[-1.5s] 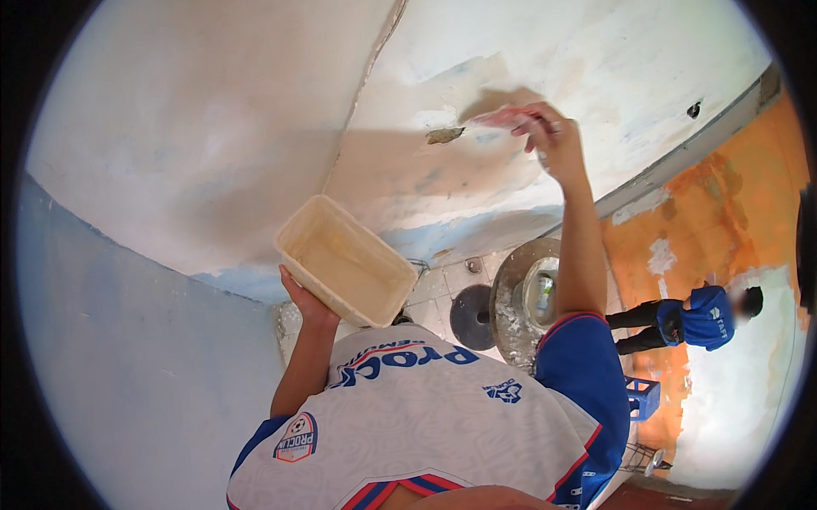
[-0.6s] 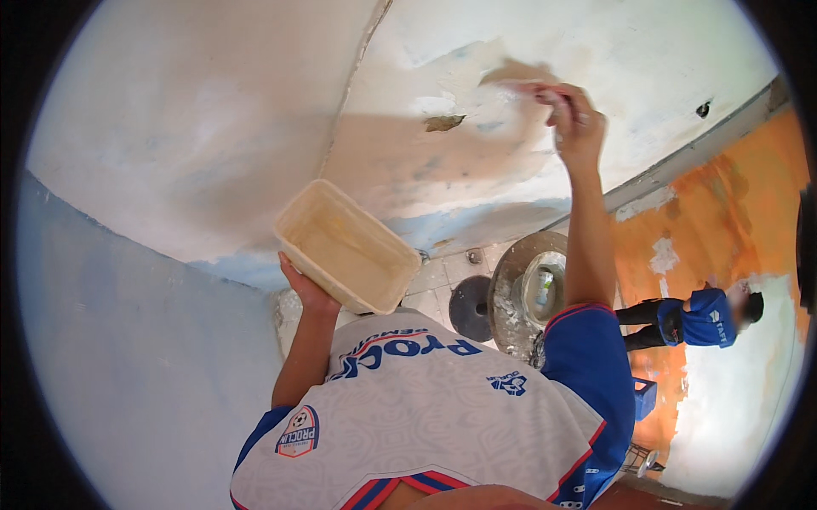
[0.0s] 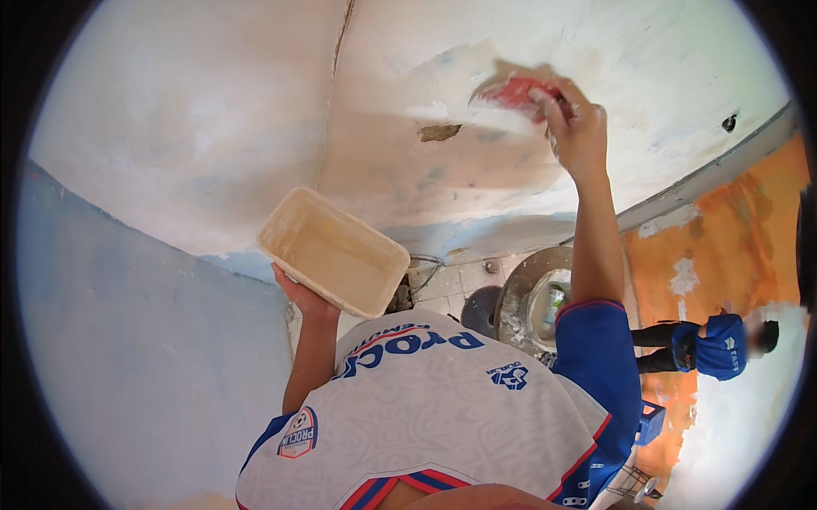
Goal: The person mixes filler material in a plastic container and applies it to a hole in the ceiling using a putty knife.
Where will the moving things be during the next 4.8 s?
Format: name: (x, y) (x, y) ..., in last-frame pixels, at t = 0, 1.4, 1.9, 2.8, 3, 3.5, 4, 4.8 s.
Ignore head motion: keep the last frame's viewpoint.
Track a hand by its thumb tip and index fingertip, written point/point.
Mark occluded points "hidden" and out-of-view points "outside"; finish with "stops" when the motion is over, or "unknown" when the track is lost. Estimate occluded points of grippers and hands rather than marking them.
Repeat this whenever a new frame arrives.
red putty knife: (518, 93) (517, 100) (443, 98) (526, 89) (490, 96) (485, 108) (426, 133) (521, 135)
right hand: (541, 91)/(542, 88) (529, 112)/(524, 108) (473, 99)/(472, 99) (529, 103)/(526, 101) (508, 106)/(504, 105) (489, 123)/(488, 118) (453, 136)/(454, 135) (523, 148)/(516, 145)

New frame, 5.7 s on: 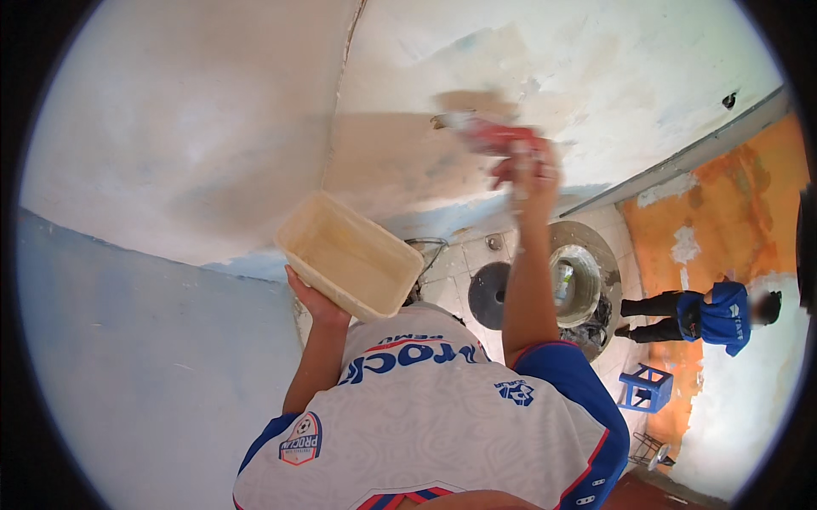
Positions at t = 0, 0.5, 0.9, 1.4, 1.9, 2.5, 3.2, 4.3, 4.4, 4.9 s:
beige rectangular plastic container: (350, 256) (347, 253) (344, 256) (340, 251) (334, 255) (333, 253) (340, 253) (351, 243) (351, 243) (347, 258)
red putty knife: (498, 136) (487, 123) (513, 125) (574, 125) (462, 125) (517, 103) (550, 95) (588, 103) (586, 107) (556, 103)
left hand: (287, 266)/(313, 237) (285, 267)/(308, 235) (285, 270)/(308, 239) (283, 263)/(306, 230) (284, 267)/(303, 237) (286, 265)/(305, 237) (289, 258)/(309, 230) (295, 245)/(318, 217) (294, 246)/(319, 219) (289, 265)/(313, 236)
right hand: (520, 139)/(512, 139) (515, 127)/(509, 129) (535, 126)/(529, 122) (581, 126)/(573, 127) (506, 111)/(503, 114) (527, 113)/(520, 113) (560, 110)/(557, 108) (608, 119)/(603, 125) (601, 115)/(595, 119) (598, 108)/(590, 111)

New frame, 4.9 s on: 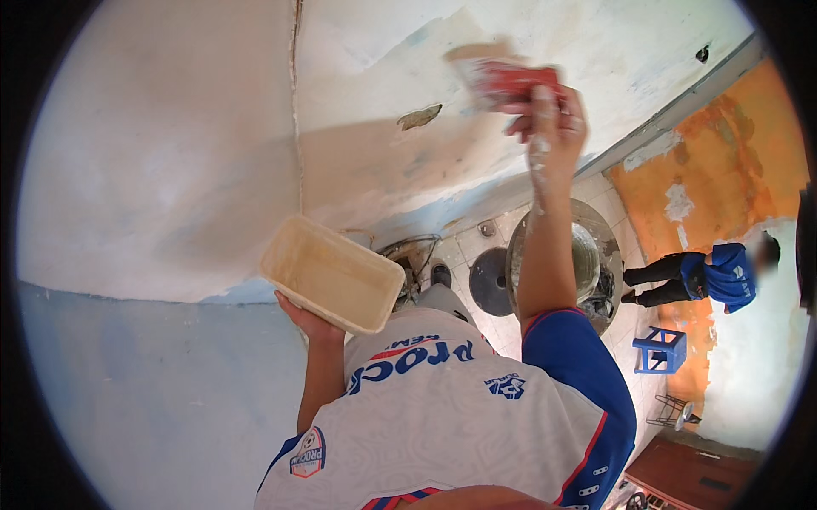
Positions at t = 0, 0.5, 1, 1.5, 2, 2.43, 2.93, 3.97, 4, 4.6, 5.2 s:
beige rectangular plastic container: (332, 274) (352, 264) (376, 273) (387, 262) (386, 270) (394, 268) (394, 271) (389, 262) stops
red putty knife: (513, 85) (525, 63) (544, 76) (522, 66) (571, 96) (532, 114) (566, 105) (561, 105) (548, 107) (554, 68) (544, 66)
left hand: (277, 290)/(296, 257) (293, 285)/(311, 250) (320, 299)/(331, 262) (328, 292)/(339, 254) (330, 294)/(341, 252) (335, 293)/(349, 254) (335, 295)/(345, 255) (335, 294)/(346, 254) (335, 292)/(346, 252) (335, 302)/(344, 262) (337, 299)/(346, 260)
right hand: (558, 83)/(550, 88) (551, 71)/(544, 75) (565, 78)/(555, 84) (550, 69)/(543, 72) (587, 102)/(577, 99) (558, 116)/(552, 114) (580, 118)/(572, 115) (574, 115)/(566, 110) (563, 115)/(554, 110) (574, 79)/(564, 80) (566, 73)/(556, 75)

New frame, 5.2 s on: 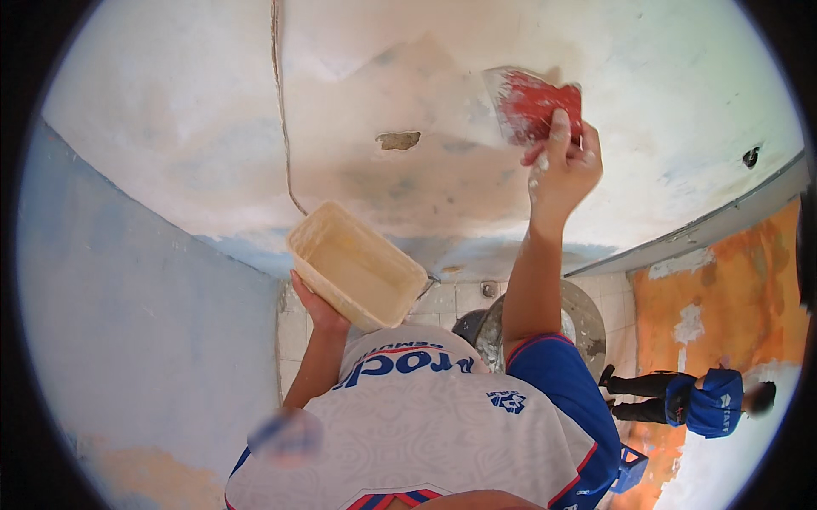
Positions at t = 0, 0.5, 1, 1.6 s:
beige rectangular plastic container: (357, 266) (356, 267) (349, 274) (320, 292)
red putty knife: (536, 105) (515, 108) (547, 112) (552, 111)
left hand: (293, 272)/(318, 245) (294, 273)/(319, 244) (289, 279)/(315, 250) (261, 295)/(288, 268)

